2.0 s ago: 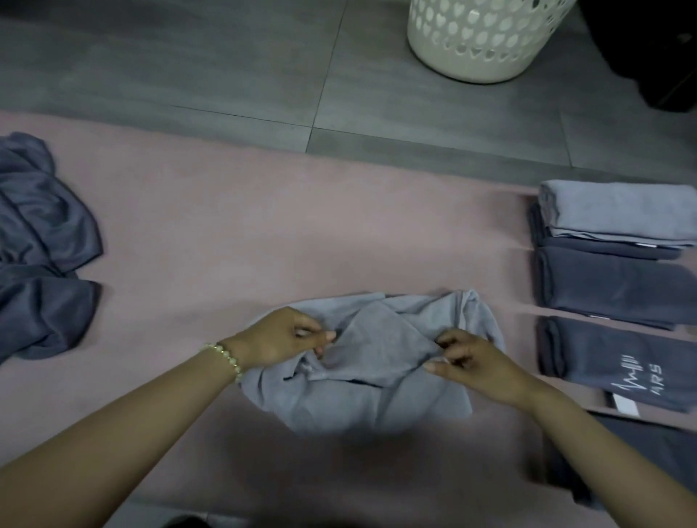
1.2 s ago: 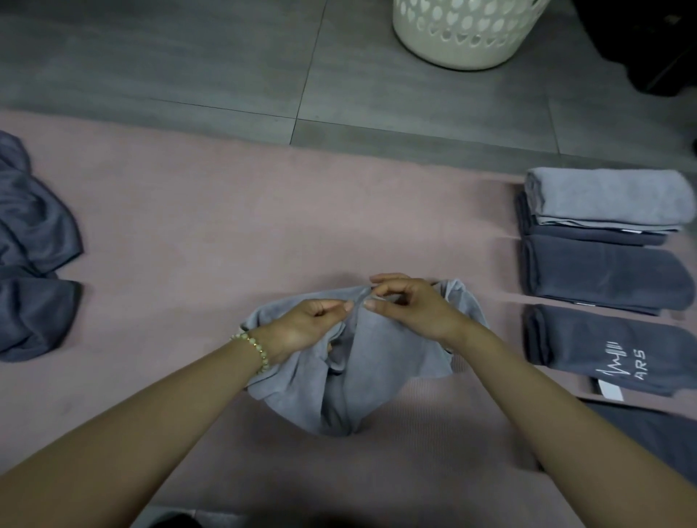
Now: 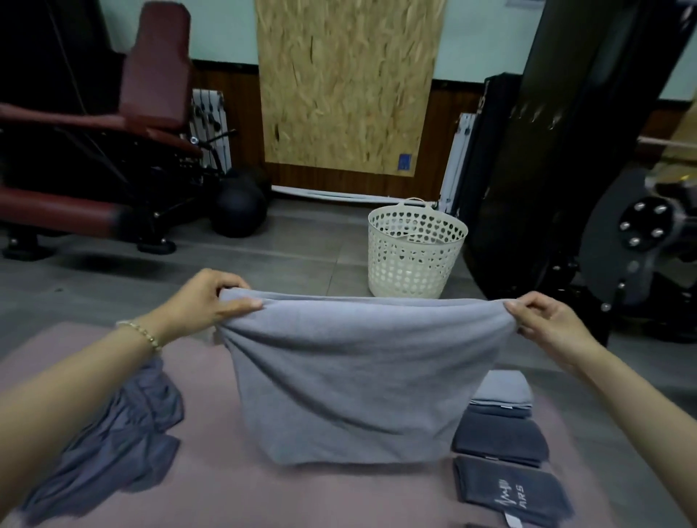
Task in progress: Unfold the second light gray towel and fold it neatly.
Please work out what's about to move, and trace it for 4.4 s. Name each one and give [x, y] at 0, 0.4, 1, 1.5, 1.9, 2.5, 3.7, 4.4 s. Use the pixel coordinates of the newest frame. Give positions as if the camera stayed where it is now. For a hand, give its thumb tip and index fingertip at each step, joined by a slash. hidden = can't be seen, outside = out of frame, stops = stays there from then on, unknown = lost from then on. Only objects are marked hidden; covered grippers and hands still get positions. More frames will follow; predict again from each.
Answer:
light gray towel: [365, 376] [343, 395] [354, 328] [339, 436] [337, 466] [338, 480] [350, 489] [341, 484]
left hand: [262, 303]/[254, 306] [233, 263]/[230, 286] [257, 242]/[250, 263] [266, 413]/[256, 425] [268, 451]/[260, 457] [279, 416]/[277, 438] [328, 455]/[319, 456] [271, 408]/[272, 417]
right hand: [516, 304]/[513, 309] [501, 316]/[483, 314] [475, 271]/[473, 269] [436, 440]/[432, 440] [425, 480]/[423, 481] [392, 422]/[395, 430] [382, 439]/[386, 453] [397, 414]/[401, 426]

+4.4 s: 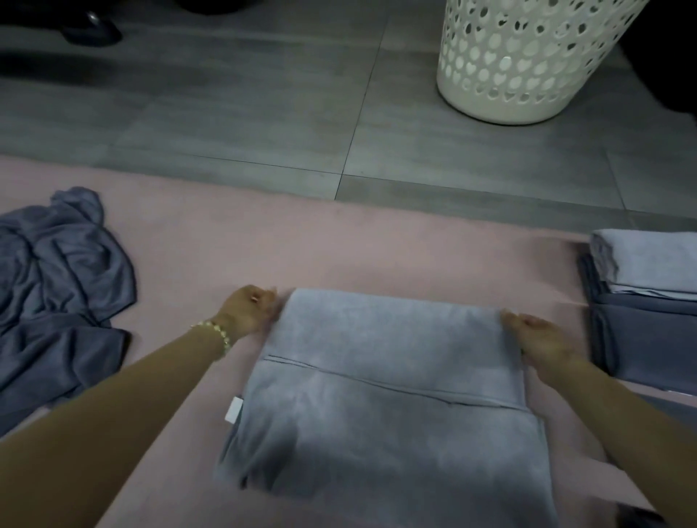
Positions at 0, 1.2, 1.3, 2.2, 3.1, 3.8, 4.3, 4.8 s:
light gray towel: [390, 403] [398, 421] [387, 410] [384, 405] [389, 367] [386, 373] [388, 380] [388, 385]
left hand: [271, 291]/[271, 308] [326, 331]/[341, 350] [290, 295]/[303, 313] [309, 399]/[300, 366] [275, 389]/[272, 390] [224, 376]/[229, 398] [233, 437]/[232, 454] [241, 406]/[239, 417]
right hand: [497, 308]/[498, 324] [343, 331]/[341, 341] [357, 320]/[352, 330] [462, 416]/[475, 399] [496, 384]/[500, 398] [531, 405]/[543, 416] [526, 421]/[540, 436] [499, 402]/[517, 393]

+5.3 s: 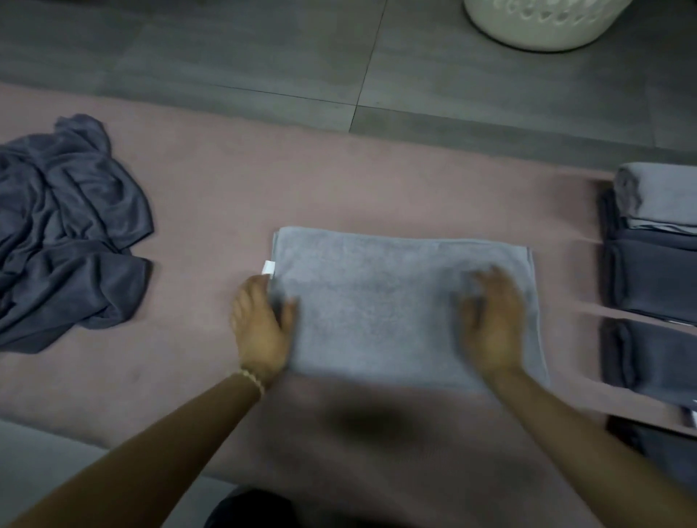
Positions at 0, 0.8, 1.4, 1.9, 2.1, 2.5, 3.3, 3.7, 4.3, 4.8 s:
light gray towel: [403, 308] [395, 308] [442, 309] [463, 317] [470, 320] [466, 323] [435, 269] [424, 317] [422, 314] [420, 348]
left hand: [293, 296]/[275, 282] [310, 300]/[268, 288] [425, 285]/[440, 248] [450, 308]/[441, 263] [481, 287]/[473, 254] [485, 271]/[462, 242] [440, 218]/[435, 221] [360, 305]/[334, 268] [386, 374]/[411, 323] [399, 332]/[382, 352]
right hand: [471, 296]/[476, 278] [498, 330]/[518, 295] [500, 295]/[469, 308] [504, 296]/[504, 311] [534, 308]/[536, 319] [529, 310]/[537, 329] [512, 292]/[492, 287] [502, 343]/[517, 325] [442, 388]/[438, 334] [461, 360]/[459, 366]

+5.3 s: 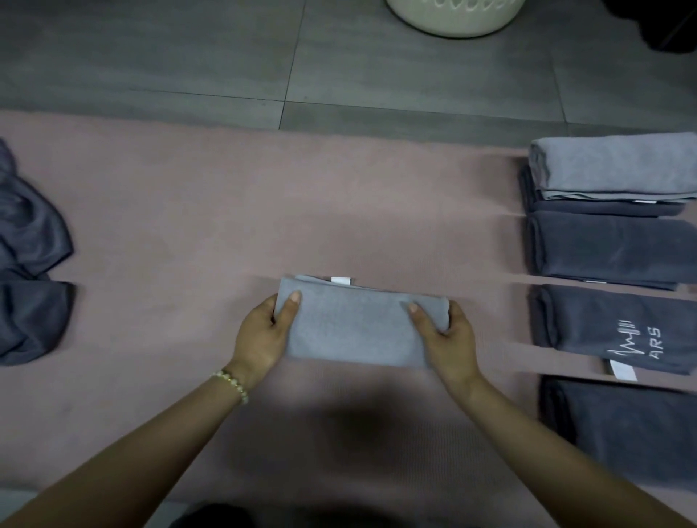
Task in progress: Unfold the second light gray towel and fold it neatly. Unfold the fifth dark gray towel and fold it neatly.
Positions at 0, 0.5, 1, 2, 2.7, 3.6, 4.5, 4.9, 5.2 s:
light gray towel: [362, 323] [358, 331] [354, 332] [490, 313] [609, 247] [624, 235] stops
dark gray towel with white logo: [30, 265] [30, 265] [30, 265] [30, 265] [30, 265] [30, 265] outside [6, 240] [128, 147]
left hand: [301, 292]/[305, 306] [300, 296]/[285, 320] [304, 304]/[301, 332] [527, 267]/[533, 271] [576, 222]/[557, 225] [251, 242]/[239, 236] outside outside unknown
right hand: [411, 305]/[423, 302] [413, 301]/[440, 293] [347, 315]/[358, 293] [535, 220]/[511, 222] [693, 234]/[693, 253] [412, 180]/[445, 151] outside/[39, 313] outside unknown

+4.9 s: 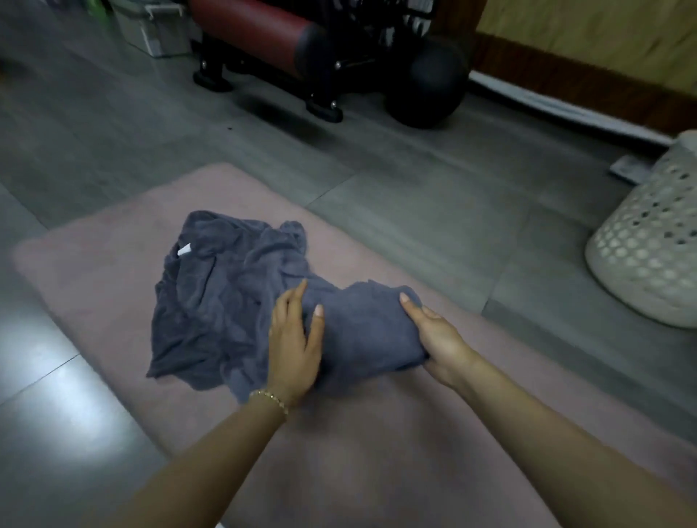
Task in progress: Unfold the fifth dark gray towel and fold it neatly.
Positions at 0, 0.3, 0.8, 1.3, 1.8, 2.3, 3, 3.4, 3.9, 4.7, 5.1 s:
dark gray towel with white logo: [321, 321] [564, 392] hidden hidden hidden outside [475, 467] [446, 467] [454, 473] [460, 494] [458, 485]
left hand: [320, 302]/[308, 279] outside unknown
right hand: [399, 296]/[385, 302] outside unknown

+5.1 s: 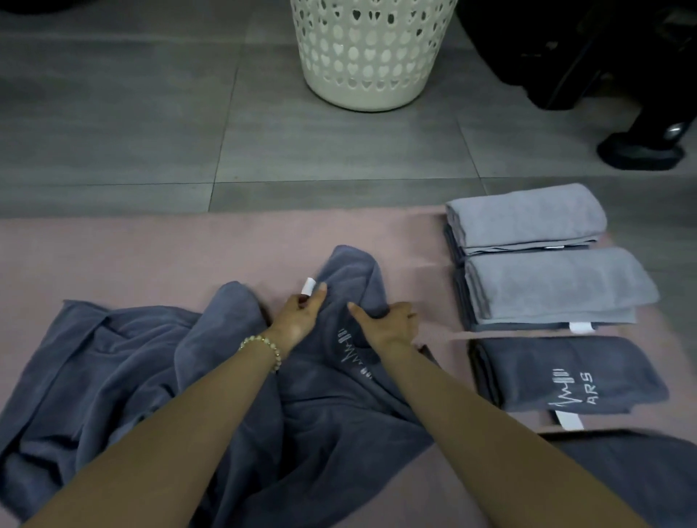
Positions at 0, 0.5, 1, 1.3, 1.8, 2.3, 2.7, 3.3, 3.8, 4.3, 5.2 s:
dark gray towel with white logo: [234, 403] [368, 380] [451, 353] [429, 351] [474, 415] [435, 442] [231, 435] [229, 405] [158, 522] hidden hidden
left hand: [322, 282]/[323, 305] [462, 178]/[472, 206] [600, 267]/[564, 238] [590, 355]/[557, 305] [564, 338]/[554, 303] [441, 356]/[417, 323] [98, 407]/[73, 391] outside outside unknown
right hand: [346, 302]/[387, 310] [494, 304]/[471, 290] [656, 345]/[655, 347] [603, 409]/[627, 412] outside [649, 370]/[630, 364] [211, 317]/[206, 296] [144, 455]/[137, 431] [71, 347]/[64, 353] unknown

